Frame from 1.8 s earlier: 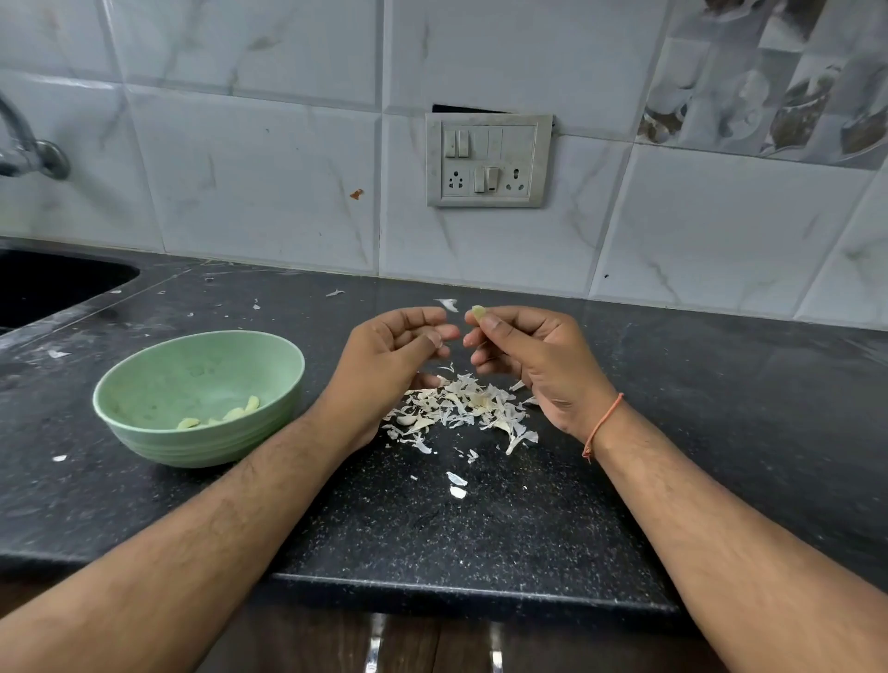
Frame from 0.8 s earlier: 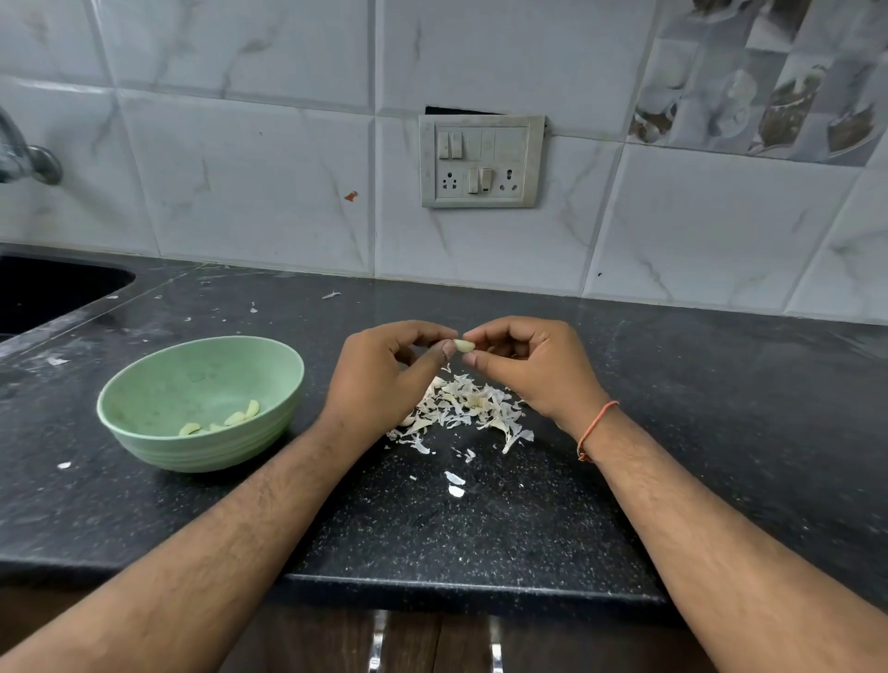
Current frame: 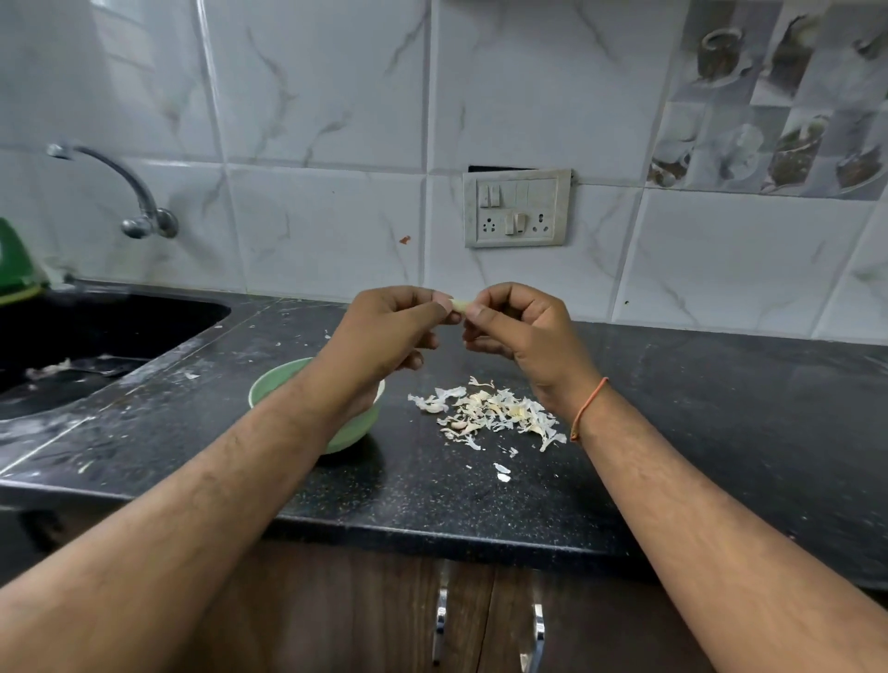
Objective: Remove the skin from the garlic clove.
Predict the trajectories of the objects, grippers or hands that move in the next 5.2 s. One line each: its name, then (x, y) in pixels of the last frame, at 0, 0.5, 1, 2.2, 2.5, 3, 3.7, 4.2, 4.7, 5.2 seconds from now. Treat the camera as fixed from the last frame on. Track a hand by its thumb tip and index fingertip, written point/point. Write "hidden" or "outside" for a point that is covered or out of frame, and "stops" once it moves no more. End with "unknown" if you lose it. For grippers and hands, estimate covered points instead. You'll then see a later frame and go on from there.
plump pale garlic clove: (461, 305) (492, 339) (498, 370) (508, 342) (444, 327) (330, 413) hidden hidden hidden hidden
left hand: (443, 307)/(451, 309) (478, 344)/(486, 344) (486, 377)/(496, 377) (493, 342)/(497, 342) (432, 323)/(434, 325) (331, 368)/(337, 364) (476, 396)/(498, 383) (468, 388)/(480, 394) (475, 392)/(483, 396) (488, 402)/(491, 400)
right hand: (472, 314)/(473, 313) (497, 349)/(506, 343) (501, 388)/(515, 383) (519, 360)/(534, 354) (453, 335)/(485, 323) (361, 376)/(379, 358) (524, 389)/(522, 386) stops

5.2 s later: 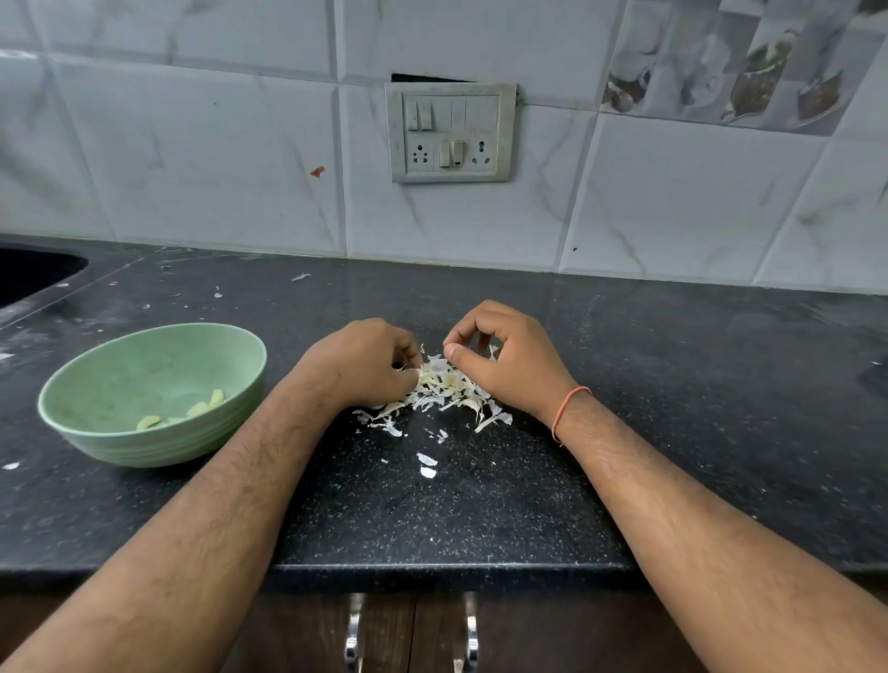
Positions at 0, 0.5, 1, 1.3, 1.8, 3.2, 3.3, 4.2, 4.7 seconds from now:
small garlic clove: hidden hidden (430, 379) (429, 338) (446, 323) (520, 376) (498, 349) (446, 322) (445, 318)
left hand: (415, 373)/(419, 369) (430, 386)/(442, 374) (442, 386)/(435, 379) (438, 340)/(435, 338) (403, 333)/(425, 325) (447, 334)/(444, 347) (451, 349)/(450, 334) (441, 327)/(442, 306) (436, 321)/(435, 297)
right hand: (451, 351)/(452, 353) (451, 350)/(454, 352) (451, 350)/(452, 353) (440, 347)/(442, 339) (452, 332)/(453, 330) (511, 385)/(520, 388) (498, 348)/(506, 356) (460, 330)/(455, 322) (457, 329)/(452, 322)

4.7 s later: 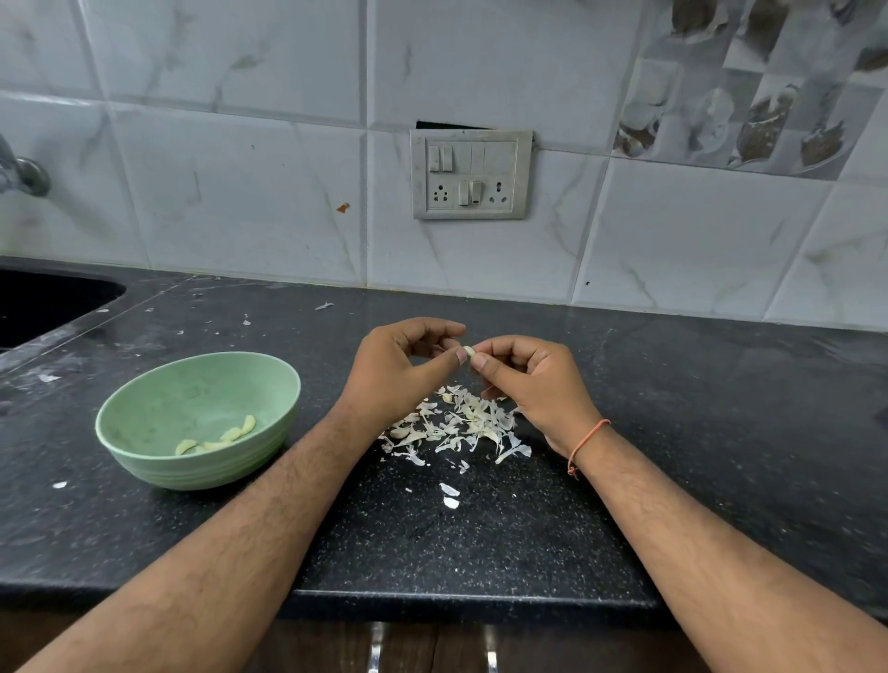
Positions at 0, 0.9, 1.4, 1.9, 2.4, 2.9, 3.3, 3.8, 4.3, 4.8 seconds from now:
small garlic clove: (468, 351) (465, 346) (466, 346) (468, 350) (469, 346) (462, 353) (460, 353) (492, 335) (473, 350) (469, 353)
left hand: (459, 353)/(458, 331) (459, 349)/(453, 317) (460, 358)/(459, 324) (462, 368)/(469, 331) (455, 351)/(463, 350) (457, 357)/(464, 364) (456, 359)/(464, 372) (460, 372)/(460, 387) (442, 370)/(460, 372) (465, 353)/(467, 344)
right hand: (479, 361)/(474, 355) (472, 356)/(469, 351) (476, 354)/(471, 349) (473, 358)/(468, 359) (482, 350)/(470, 350) (472, 357)/(467, 350) (469, 361)/(464, 357) (498, 336)/(491, 331) (480, 355)/(475, 349) (470, 370)/(469, 352)

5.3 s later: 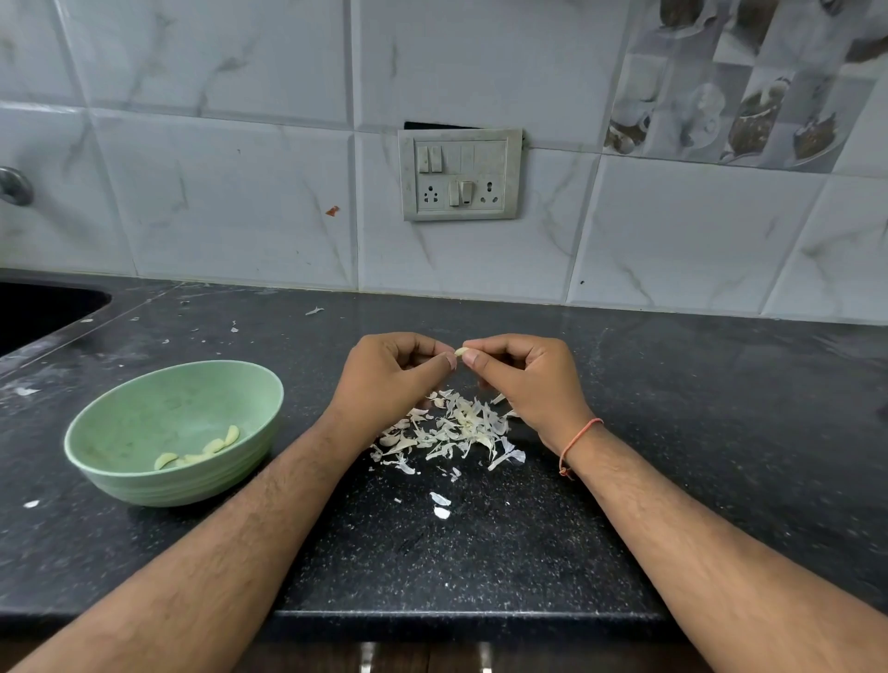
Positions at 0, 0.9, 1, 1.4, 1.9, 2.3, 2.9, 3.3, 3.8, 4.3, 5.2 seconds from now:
left hand: (450, 357)/(451, 359) (451, 361)/(453, 364) (452, 360)/(454, 362) (448, 362)/(451, 369) (444, 356)/(446, 365) (440, 359)/(445, 350) (454, 359)/(458, 351) (455, 359)/(454, 339) (453, 356)/(447, 324) (458, 362)/(451, 329) (437, 348)/(448, 348)
right hand: (470, 357)/(471, 347) (466, 362)/(469, 354) (468, 360)/(470, 352) (467, 362)/(469, 354) (464, 368)/(459, 360) (472, 356)/(470, 347) (475, 355)/(471, 352) (486, 341)/(476, 341) (472, 360)/(471, 343) stops

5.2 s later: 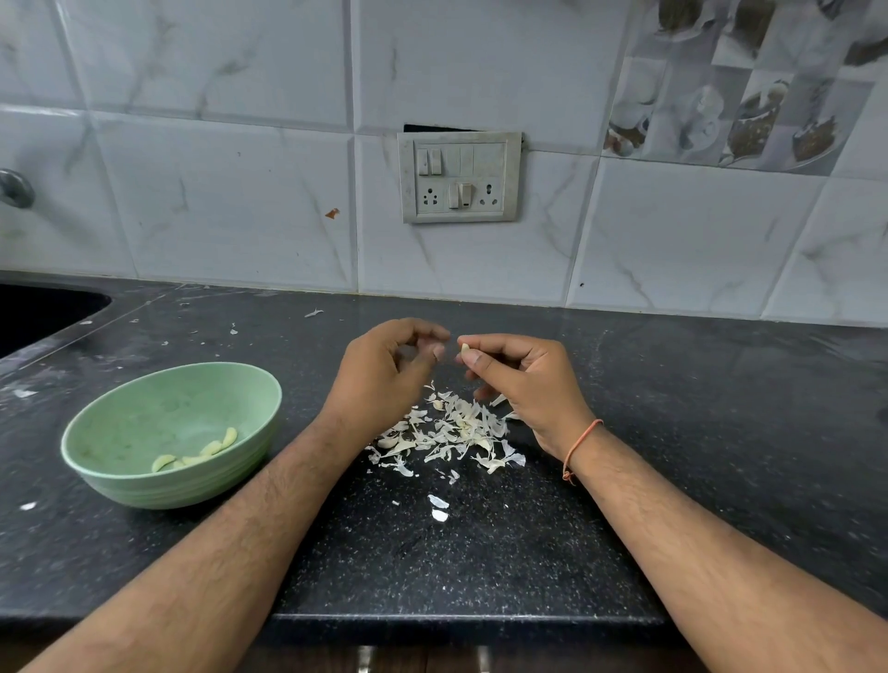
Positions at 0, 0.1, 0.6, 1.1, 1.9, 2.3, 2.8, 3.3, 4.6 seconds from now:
small garlic clove: (465, 347) (466, 347) (451, 333) (261, 370) hidden hidden hidden hidden hidden
left hand: (436, 350)/(446, 350) (415, 360)/(448, 364) (446, 340)/(452, 331) (254, 371)/(249, 371) (427, 435)/(432, 404) (430, 420)/(435, 421) (415, 389)/(434, 396) (436, 421)/(448, 422) (456, 396)/(456, 397)
right hand: (472, 357)/(467, 342) (474, 358)/(470, 341) (458, 348)/(459, 328) (273, 375)/(272, 361) (468, 435)/(465, 420) (461, 421)/(457, 423) (467, 421)/(461, 415) (461, 426)/(467, 427) (465, 411)/(466, 395)

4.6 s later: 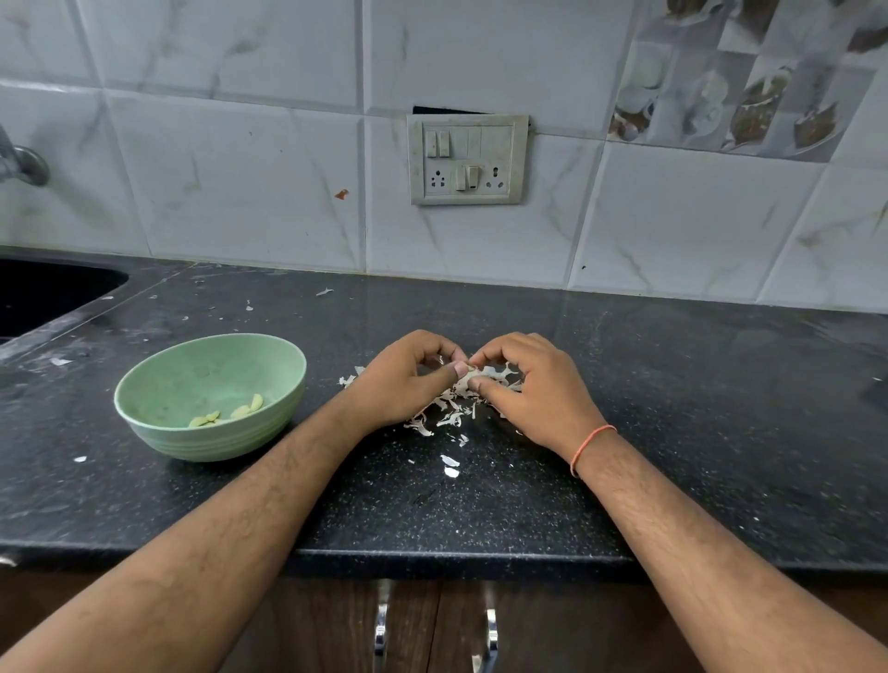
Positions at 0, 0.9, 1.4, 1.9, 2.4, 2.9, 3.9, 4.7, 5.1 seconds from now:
thin garlic clove: (463, 365) (508, 363) (562, 377) (483, 345) (464, 353) (459, 352) stops
left hand: (466, 368)/(466, 368) (455, 343)/(456, 351) (456, 361)/(461, 357) (462, 376)/(454, 357) (457, 357)/(463, 344) (454, 355)/(458, 320) (459, 352)/(462, 344) (448, 348)/(448, 338) (452, 350)/(451, 342)
right hand: (473, 382)/(475, 367) (514, 362)/(510, 364) (560, 372)/(556, 379) (492, 346)/(487, 346) (470, 356)/(464, 361) (466, 359)/(461, 359) (470, 352)/(462, 361) (470, 347)/(474, 365) (462, 357)/(460, 353)

